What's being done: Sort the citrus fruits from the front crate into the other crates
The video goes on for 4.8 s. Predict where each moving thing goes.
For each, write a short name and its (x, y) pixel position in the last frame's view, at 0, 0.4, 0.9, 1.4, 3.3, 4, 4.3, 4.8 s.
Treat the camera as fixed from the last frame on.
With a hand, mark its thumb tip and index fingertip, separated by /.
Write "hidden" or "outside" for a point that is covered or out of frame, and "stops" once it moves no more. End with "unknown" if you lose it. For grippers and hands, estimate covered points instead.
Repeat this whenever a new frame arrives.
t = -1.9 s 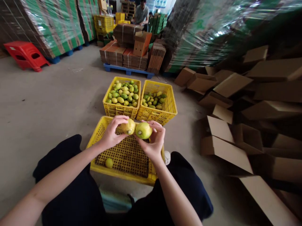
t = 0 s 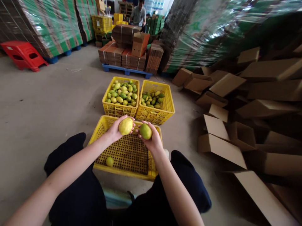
yellow lemon: (126, 126) (124, 128) (124, 123) (128, 121) (135, 123) (125, 126) (127, 118) (123, 120)
green lemon: (145, 132) (146, 131) (144, 127) (145, 125) (148, 125) (143, 125) (141, 125) (145, 126)
left hand: (128, 116)/(133, 119) (128, 119)/(130, 118) (122, 117)/(127, 118) (132, 119)/(131, 119) (135, 137)/(138, 115) (125, 119)/(131, 123) (125, 113)/(131, 115) (129, 116)/(129, 117)
right hand: (147, 122)/(143, 122) (147, 123)/(144, 123) (147, 126)/(144, 123) (146, 123)/(140, 125) (142, 134)/(151, 122) unknown

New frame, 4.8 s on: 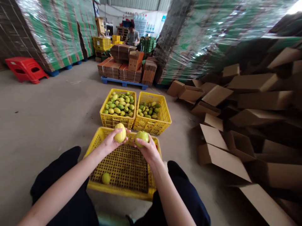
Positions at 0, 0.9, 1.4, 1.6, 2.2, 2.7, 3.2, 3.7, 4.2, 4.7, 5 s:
green lemon: (142, 139) (139, 135) (137, 134) (135, 136) (138, 136) (139, 142) (141, 136) (143, 135) (139, 135) stops
left hand: (125, 129)/(126, 129) (125, 128)/(129, 128) (130, 141)/(126, 128) (129, 138)/(127, 126) (130, 138)/(126, 124) (125, 127)/(129, 127) (121, 127)/(129, 128) (120, 127)/(126, 129) (123, 125)/(125, 129) (130, 137)/(124, 121) (128, 137)/(126, 117)
right hand: (136, 138)/(141, 135) (136, 137)/(141, 132) (135, 139)/(139, 131) (131, 143)/(140, 131) (133, 142)/(142, 131) (141, 132)/(135, 133) (146, 130)/(140, 131) (147, 128)/(140, 132) (141, 129)/(139, 131) (141, 130)/(141, 127) (131, 138)/(140, 128)

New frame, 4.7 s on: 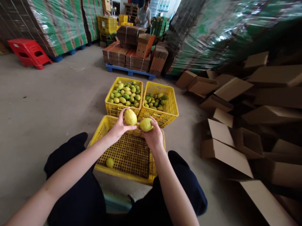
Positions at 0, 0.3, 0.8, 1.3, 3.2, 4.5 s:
yellow lemon: (130, 117) (131, 117) (130, 119) (125, 124) (115, 116) (153, 114)
left hand: (137, 126)/(132, 110) (136, 127)/(134, 106) (134, 120)/(128, 115) (124, 117)/(131, 113) (111, 110)/(115, 103) (155, 110)/(155, 112)
right hand: (150, 120)/(149, 117) (139, 127)/(149, 118) (143, 125)/(147, 119) (150, 122)/(146, 121) (136, 103)/(134, 103) (170, 128)/(171, 127)

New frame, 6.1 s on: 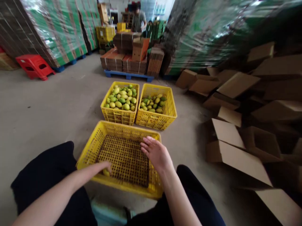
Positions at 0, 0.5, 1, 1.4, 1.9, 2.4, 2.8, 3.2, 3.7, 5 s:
yellow-green lemon: hidden hidden hidden (129, 135) (129, 137) (123, 131) (132, 132) (128, 132) (125, 132) (124, 140)
right hand: (149, 139)/(148, 138) (149, 137)/(148, 139) (143, 138)/(144, 138) (127, 135)/(125, 134) (127, 134)/(125, 139) (123, 135)/(120, 137) (135, 133)/(125, 140) (126, 140)/(122, 132) (125, 139)/(125, 133) (118, 144)/(119, 138)

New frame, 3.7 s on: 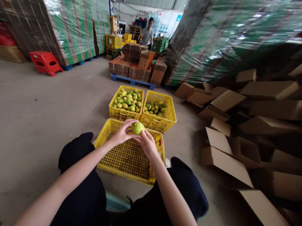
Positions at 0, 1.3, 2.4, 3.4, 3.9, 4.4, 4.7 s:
yellow-green lemon: (137, 128) (135, 135) (133, 142) (134, 139) (133, 141) (135, 140) (137, 139)
left hand: (138, 136)/(138, 122) (137, 129)/(131, 130) (134, 138)/(131, 140) (137, 133)/(133, 138) (138, 135)/(135, 140) (137, 133)/(134, 138) (136, 131)/(134, 138)
right hand: (142, 131)/(139, 127) (136, 134)/(135, 131) (133, 136)/(132, 138) unknown

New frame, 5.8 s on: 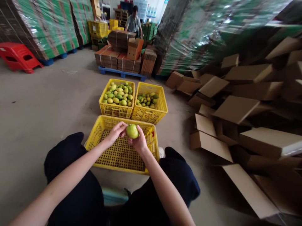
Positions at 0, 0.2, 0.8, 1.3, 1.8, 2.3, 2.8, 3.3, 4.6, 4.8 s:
left hand: (128, 125)/(126, 128) (129, 124)/(128, 127) (130, 121)/(133, 125) (129, 122)/(134, 125) (128, 124)/(128, 130) (127, 127)/(126, 130) (133, 129)/(135, 125) (135, 134)/(135, 127) (129, 124)/(131, 128) (131, 130)/(131, 124)
right hand: (135, 124)/(130, 130) (132, 127)/(129, 130) (130, 130)/(129, 127) (128, 129)/(128, 130) (131, 129)/(127, 130) (122, 135)/(126, 134) (128, 134)/(133, 124) (126, 137)/(130, 128) (133, 138)/(131, 126) (133, 137)/(132, 123)

